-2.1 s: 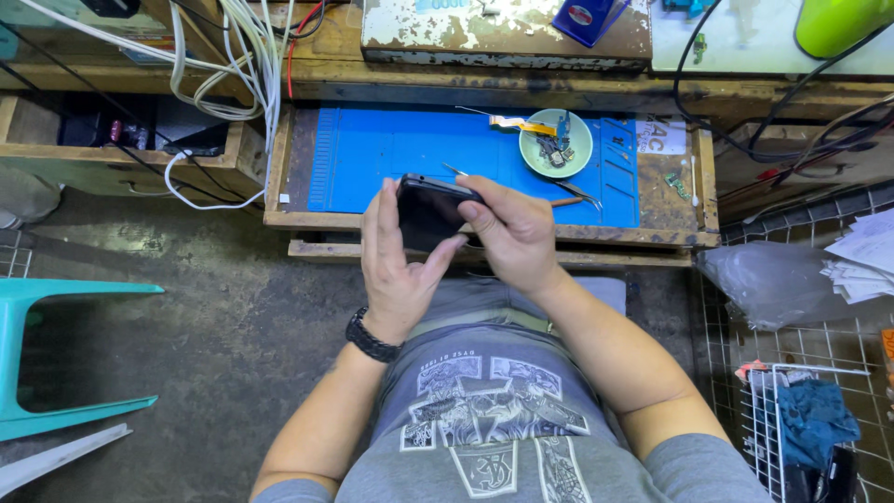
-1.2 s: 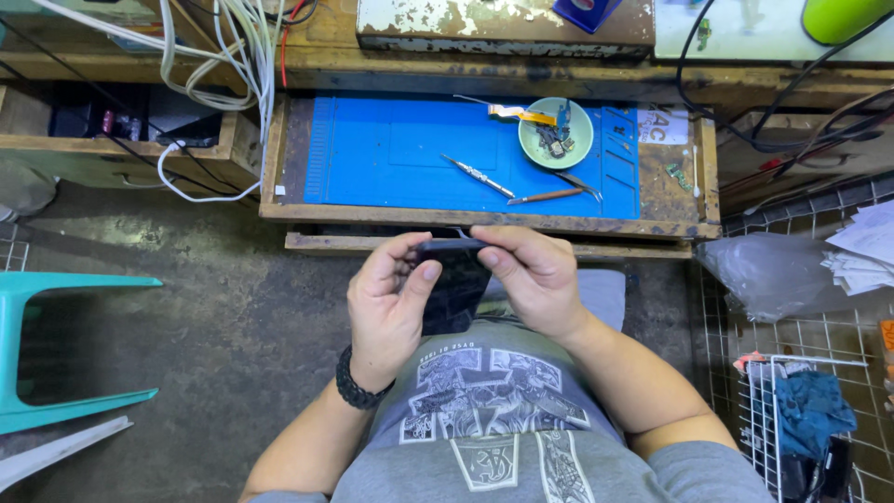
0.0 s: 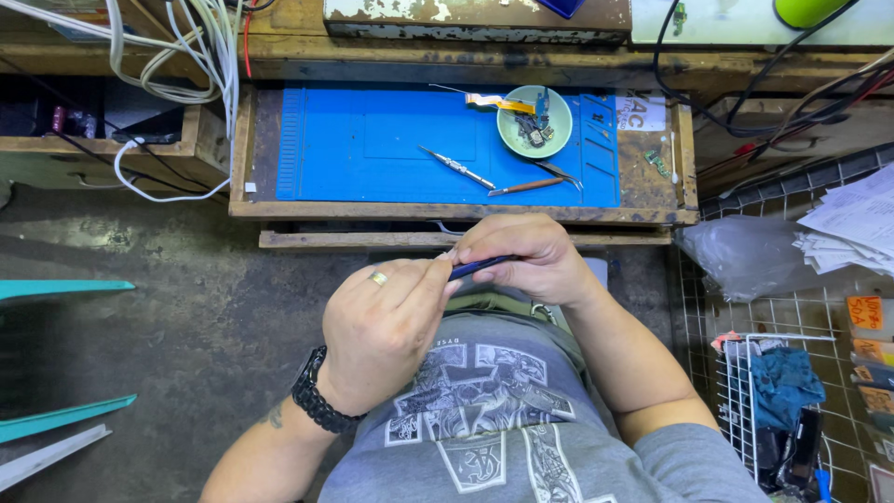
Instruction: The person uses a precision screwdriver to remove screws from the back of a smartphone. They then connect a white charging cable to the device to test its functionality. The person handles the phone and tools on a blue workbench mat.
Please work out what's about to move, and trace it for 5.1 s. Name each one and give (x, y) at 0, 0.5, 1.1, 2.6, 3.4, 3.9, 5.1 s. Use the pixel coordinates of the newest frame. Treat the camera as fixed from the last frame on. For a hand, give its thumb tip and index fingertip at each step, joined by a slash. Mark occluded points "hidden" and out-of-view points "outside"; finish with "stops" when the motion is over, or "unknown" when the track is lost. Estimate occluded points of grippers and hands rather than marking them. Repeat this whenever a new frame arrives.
black smartphone with blue edges: (468, 268) (424, 236) (466, 274) (461, 285) (477, 288) (474, 278) (465, 269)
left hand: (453, 285)/(449, 259) (383, 254)/(372, 224) (461, 287)/(446, 269) (490, 341)/(479, 330) (460, 297)/(456, 280) (442, 296)/(440, 278) (421, 268)/(441, 271)
right hand: (479, 280)/(465, 260) (491, 234)/(482, 218) (500, 275)/(481, 257) (503, 347)/(499, 322) (485, 294)/(476, 276) (505, 281)/(495, 258) (523, 280)/(503, 230)

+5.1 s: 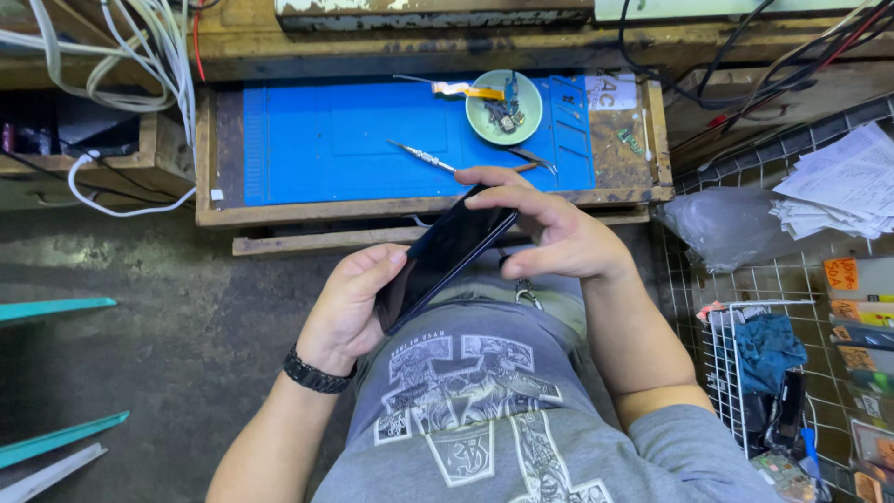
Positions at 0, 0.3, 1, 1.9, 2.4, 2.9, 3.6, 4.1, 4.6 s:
black smartphone with blue edges: (444, 257) (457, 277) (466, 274) (424, 265) (460, 252) (427, 230) (348, 193) (348, 181) (360, 177)
left hand: (399, 257)/(421, 259) (414, 261)/(428, 254) (456, 305)/(457, 281) (284, 273)/(265, 264) (247, 241)/(208, 228) (368, 269)/(359, 233) (340, 206)/(331, 181) (340, 194)/(334, 169) (352, 190)/(349, 163)
right hand: (505, 266)/(481, 215) (499, 269)/(494, 244) (478, 303)/(476, 279) (492, 256)/(476, 244) (524, 241)/(512, 228) (485, 266)/(481, 246) outside outside outside

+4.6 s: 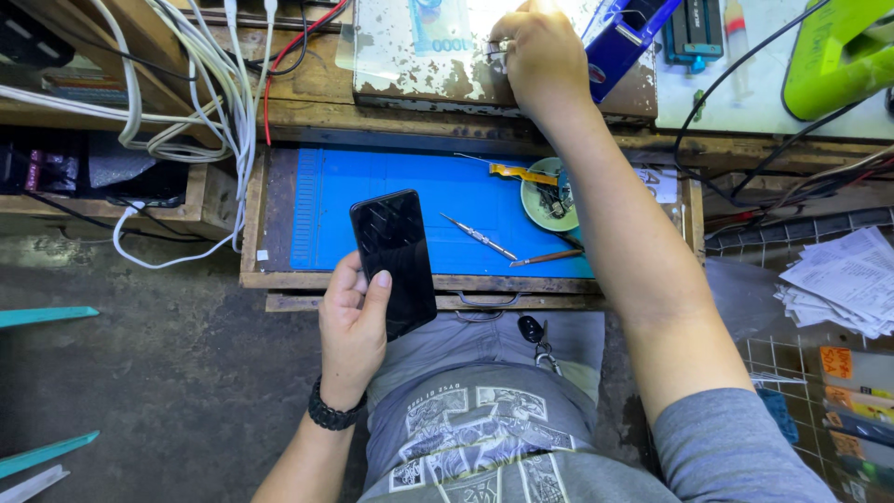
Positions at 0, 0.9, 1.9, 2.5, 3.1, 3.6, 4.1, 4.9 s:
black smartphone with blue edges: (394, 263) (409, 260) (429, 271) (456, 325) (469, 396) (473, 412) (479, 407) (495, 408)
small dark SIM tray: (497, 52) (478, 33) (441, 219) (466, 286) (489, 352) (500, 374) (499, 376) hidden
left hand: (387, 276)/(384, 248) (399, 274)/(397, 244) (416, 297)/(401, 280) (441, 341)/(429, 324) (460, 390)/(455, 375) (468, 408)/(462, 394) (470, 407)/(456, 397) (474, 432)/(465, 423)
right hand: (512, 41)/(498, 34) (461, 40)/(483, 14) (451, 227)/(457, 202) (478, 297)/(475, 278) (498, 360)/(499, 345) (506, 382)/(508, 369) (506, 383)/(507, 369) (514, 414)/(513, 398)

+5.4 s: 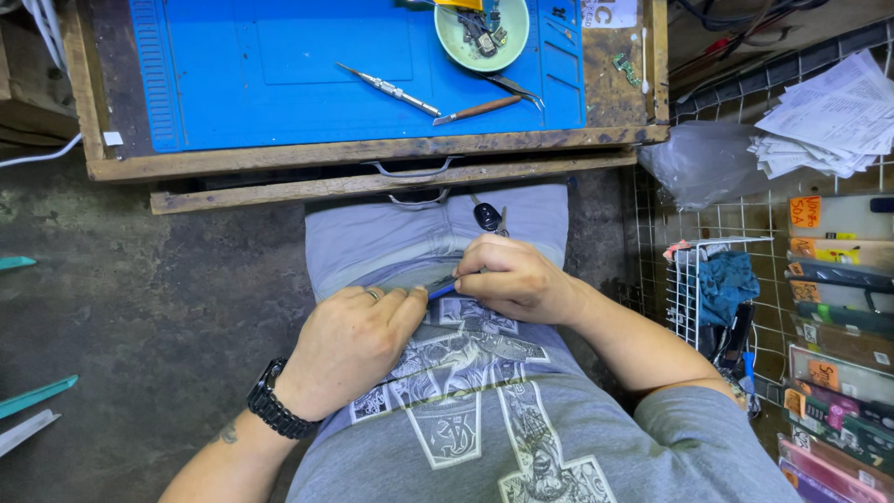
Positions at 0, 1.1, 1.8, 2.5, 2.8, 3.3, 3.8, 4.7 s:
black smartphone with blue edges: (439, 292) (433, 268) (437, 268) (460, 202) (461, 203) (437, 206) (392, 204) (315, 218)
white charging cable: hidden hidden hidden hidden hidden hidden (292, 249) (173, 277)
left hand: (405, 320)/(420, 296) (435, 300)/(420, 272) (444, 310)/(437, 279) (180, 158)/(165, 137) (209, 132)/(204, 112) (239, 159)/(214, 141) (219, 149)/(231, 128) (119, 252)/(122, 249)
right hand: (465, 294)/(458, 282) (457, 237)/(442, 229) (445, 255)/(434, 232) (459, 218)/(457, 207) (455, 226)/(449, 206) (436, 226)/(434, 215) (410, 227)/(405, 216) (346, 239)/(316, 224)

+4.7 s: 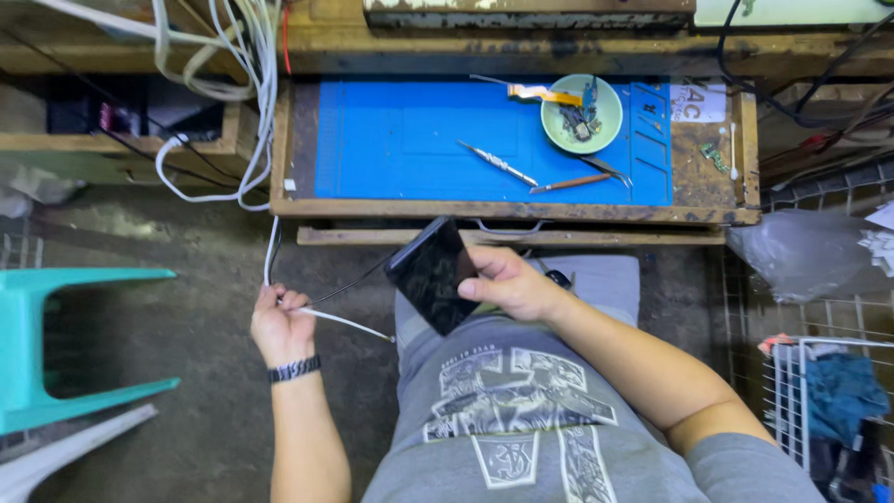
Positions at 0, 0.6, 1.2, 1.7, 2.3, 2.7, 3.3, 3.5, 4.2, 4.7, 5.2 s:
black smartphone with blue edges: (434, 274) (388, 360) (424, 177) (358, 208) (369, 202) (390, 207) (411, 284) (427, 288) (429, 296) stops
white charging cable: (298, 310) (336, 262) (329, 201) (444, 144) (465, 219) (464, 252) (450, 268) (453, 248) (447, 240) (442, 230) (442, 231)
left hand: (268, 284)/(270, 282) (253, 210)/(239, 181) (425, 234)/(419, 187) (368, 231)/(360, 197) (351, 217)/(365, 192) (373, 223)/(386, 198) (400, 287)/(399, 275) (408, 289)/(406, 279) (391, 298)/(399, 285) (392, 302)/(397, 290) (396, 311)/(401, 291)
right hand: (456, 292)/(433, 278) (428, 349)/(411, 342) (459, 194)/(442, 186) (501, 214)/(460, 152) (498, 296)/(487, 283) (520, 318)/(505, 294) (530, 296)/(518, 277) (535, 279)/(524, 256) (486, 336)/(463, 277) (484, 308)/(466, 290) (486, 311)/(472, 284)

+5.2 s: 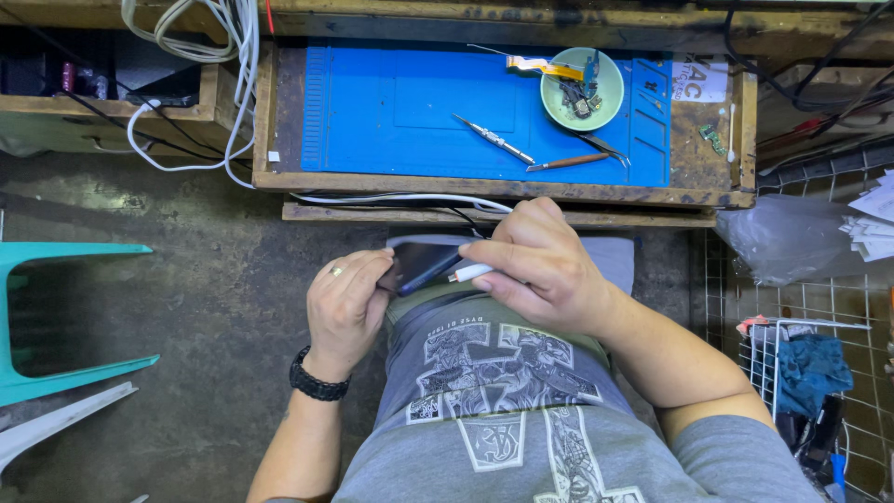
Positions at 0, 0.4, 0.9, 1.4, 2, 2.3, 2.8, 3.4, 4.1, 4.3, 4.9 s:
black smartphone with blue edges: (423, 267) (430, 285) (432, 286) (434, 298) (427, 286) (413, 272) (403, 133) (397, 112) (397, 115) (401, 125) (400, 127)
white charging cable: (433, 197) (446, 187) (447, 181) (442, 172) (437, 174) (456, 202) (469, 268) (470, 259) (473, 260) (476, 269) (473, 272)
left hand: (384, 282)/(388, 261) (411, 305)/(414, 274) (408, 305)/(411, 278) (407, 303)/(415, 287) (409, 289)/(411, 271) (418, 259)/(423, 216) (413, 190)/(408, 150) (403, 159)/(400, 118) (404, 165)/(394, 123) (408, 171)/(397, 131) (405, 175)/(396, 136)
right hand: (480, 285)/(465, 255) (480, 278)/(472, 260) (485, 274)/(474, 255) (500, 279)/(489, 267) (489, 280)/(473, 233) (473, 273)/(456, 248) (450, 195)/(443, 170) (446, 178)/(431, 152) (446, 178)/(433, 152) (449, 188)/(434, 158) (447, 194)/(431, 165)

